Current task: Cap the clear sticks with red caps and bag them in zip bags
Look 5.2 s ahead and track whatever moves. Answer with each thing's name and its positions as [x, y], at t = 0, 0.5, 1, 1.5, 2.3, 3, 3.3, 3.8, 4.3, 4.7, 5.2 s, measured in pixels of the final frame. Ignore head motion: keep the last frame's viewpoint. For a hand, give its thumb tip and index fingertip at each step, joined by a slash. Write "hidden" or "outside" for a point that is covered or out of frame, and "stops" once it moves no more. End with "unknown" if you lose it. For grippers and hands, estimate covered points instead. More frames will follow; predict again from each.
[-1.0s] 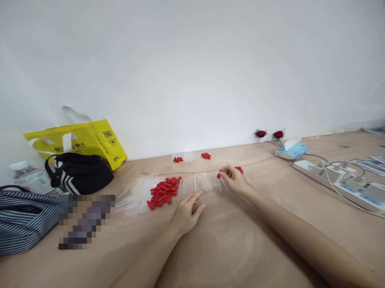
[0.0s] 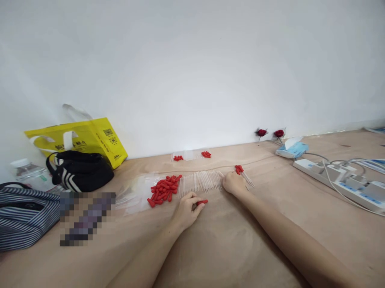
red cap: [202, 202] [199, 195] [197, 194] [197, 203] [199, 203] [200, 203] [200, 204] [200, 205] [201, 197] [237, 169] [232, 168]
clear stick: [223, 180] [214, 193] [209, 196] [207, 201] [208, 203] [210, 203] [209, 204] [209, 204] [212, 199] [243, 179] hidden
left hand: [204, 204]/[206, 203] [199, 197]/[203, 194] [199, 196]/[202, 196] [201, 201]/[204, 205] [203, 201]/[206, 205] [203, 203]/[206, 207] [203, 205]/[205, 210] [204, 205]/[205, 212] [203, 206]/[204, 195] [202, 207]/[204, 200] [203, 209]/[206, 206]
right hand: [225, 178]/[227, 178] [220, 196]/[211, 194] [213, 201]/[208, 200] [216, 203]/[209, 205] [215, 203]/[213, 209] [217, 203]/[213, 205] [215, 203]/[211, 206] [213, 204]/[209, 207] [217, 200]/[214, 200] [241, 176]/[242, 174] [229, 184]/[229, 186]

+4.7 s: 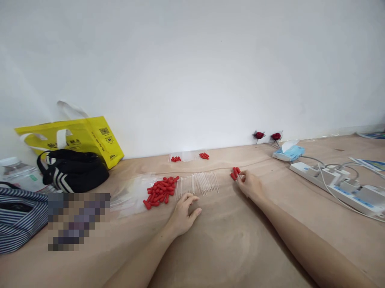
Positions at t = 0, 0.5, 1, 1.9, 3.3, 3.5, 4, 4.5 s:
red cap: hidden hidden hidden [172, 183] [195, 201] [193, 203] [195, 208] [197, 210]
clear stick: hidden hidden hidden [216, 182] [207, 200] [205, 201] [205, 207] [206, 209]
left hand: [199, 210]/[201, 203] [200, 212]/[204, 208] [201, 213]/[205, 208] [171, 189]/[174, 191] [197, 203]/[199, 203] [198, 203]/[201, 204] [200, 208]/[202, 212] [203, 210]/[203, 217]
right hand: [239, 178]/[240, 177] [226, 186]/[227, 188] [221, 185]/[221, 187] [218, 179]/[219, 183] [212, 203]/[209, 204] [210, 206]/[208, 208] [211, 206]/[207, 208] [208, 207]/[207, 212]

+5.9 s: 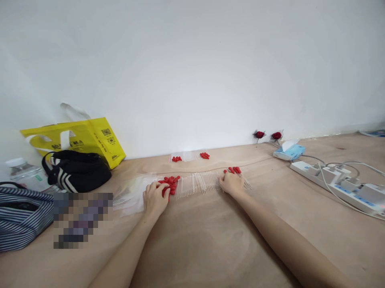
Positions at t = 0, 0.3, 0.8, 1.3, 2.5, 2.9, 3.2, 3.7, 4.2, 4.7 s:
red cap: hidden hidden [177, 176] [188, 185] [195, 203] [198, 208] [199, 211] [197, 207] [226, 172] [223, 173]
clear stick: hidden hidden [219, 181] [218, 190] [207, 203] [208, 207] [208, 210] [208, 205] hidden hidden
left hand: [167, 189]/[168, 186] [169, 189]/[170, 189] [180, 176]/[178, 176] [191, 187]/[190, 187] [200, 203]/[202, 203] [202, 208]/[205, 211] [204, 210]/[206, 215] [202, 207]/[203, 204] [194, 203]/[195, 204] [177, 193]/[179, 193]
right hand: [221, 178]/[225, 181] [221, 179]/[223, 183] [221, 178]/[224, 181] [222, 194]/[218, 192] [211, 207]/[206, 208] [215, 207]/[208, 210] [213, 208]/[210, 212] [213, 207]/[207, 205] [230, 179]/[228, 180] [226, 179]/[226, 180]

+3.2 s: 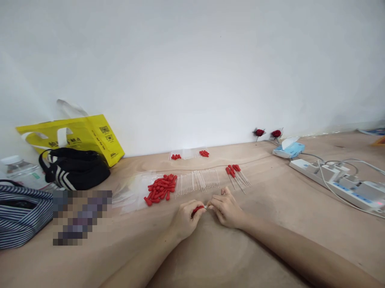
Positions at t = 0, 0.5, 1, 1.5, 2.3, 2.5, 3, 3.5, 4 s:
red cap: [198, 209] [196, 205] [225, 170] stops
clear stick: [208, 207] [207, 203] hidden hidden hidden [228, 182] stops
red cap: hidden hidden hidden hidden [183, 192] [196, 207] [195, 202] [193, 204] [195, 209]
clear stick: hidden hidden hidden hidden [215, 176] [213, 192] [209, 201] [205, 203] [206, 207]
left hand: [204, 208]/[206, 213] [201, 205]/[202, 202] [193, 201]/[194, 202] [176, 191]/[178, 190] [184, 194]/[187, 192] [200, 210]/[201, 211] [197, 205]/[202, 202] [198, 203]/[201, 204] [199, 208]/[203, 212]
right hand: [212, 206]/[209, 210] [213, 204]/[207, 203] [229, 177]/[228, 178] [226, 177]/[225, 178] [218, 177]/[219, 178] [217, 195]/[217, 197] [213, 204]/[207, 202] [212, 209]/[205, 207] [215, 208]/[206, 209]

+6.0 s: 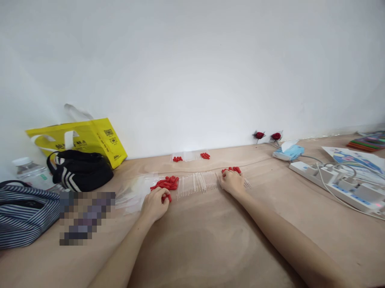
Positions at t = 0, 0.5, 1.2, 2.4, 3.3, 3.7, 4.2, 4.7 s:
red cap: hidden [169, 193] [189, 198] [197, 205] [198, 212] [198, 208] [230, 171] hidden
clear stick: hidden [215, 181] [219, 192] [208, 206] [209, 210] [209, 207] [234, 180] hidden
left hand: [165, 199]/[169, 197] [168, 197]/[171, 194] [186, 202]/[191, 193] [202, 206]/[204, 206] [204, 212]/[205, 218] [203, 209]/[205, 206] [171, 196]/[169, 192] [169, 188]/[167, 183]
right hand: [224, 176]/[224, 178] [220, 178]/[221, 180] [223, 195]/[219, 191] [213, 210]/[209, 210] [213, 209]/[211, 213] [212, 208]/[210, 209] [234, 176]/[234, 177] [224, 178]/[224, 180]

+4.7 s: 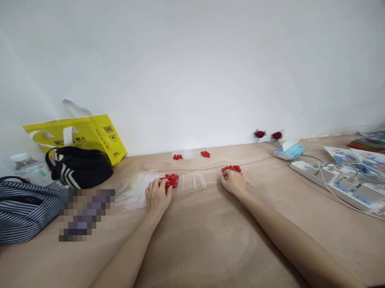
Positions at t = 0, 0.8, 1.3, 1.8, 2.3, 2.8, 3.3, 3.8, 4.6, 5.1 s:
red cap: hidden [176, 182] [194, 204] [197, 201] [193, 202] [196, 208] [197, 208] [218, 169] stops
clear stick: hidden [212, 177] [218, 187] [208, 200] [204, 203] [207, 206] [206, 206] hidden hidden hidden
left hand: [169, 186]/[167, 181] [173, 186]/[178, 180] [195, 205]/[202, 195] [199, 202]/[202, 201] [197, 202]/[199, 204] [201, 208]/[202, 212] [202, 208]/[203, 212] [172, 196]/[172, 193] [163, 194]/[164, 192] [171, 190]/[173, 191]
right hand: [224, 176]/[224, 179] [215, 176]/[217, 181] [224, 192]/[218, 188] [215, 202]/[211, 203] [211, 206]/[206, 207] [214, 205]/[209, 207] [210, 206]/[209, 210] [222, 174]/[223, 173] [213, 177]/[215, 179] [215, 182]/[213, 183]

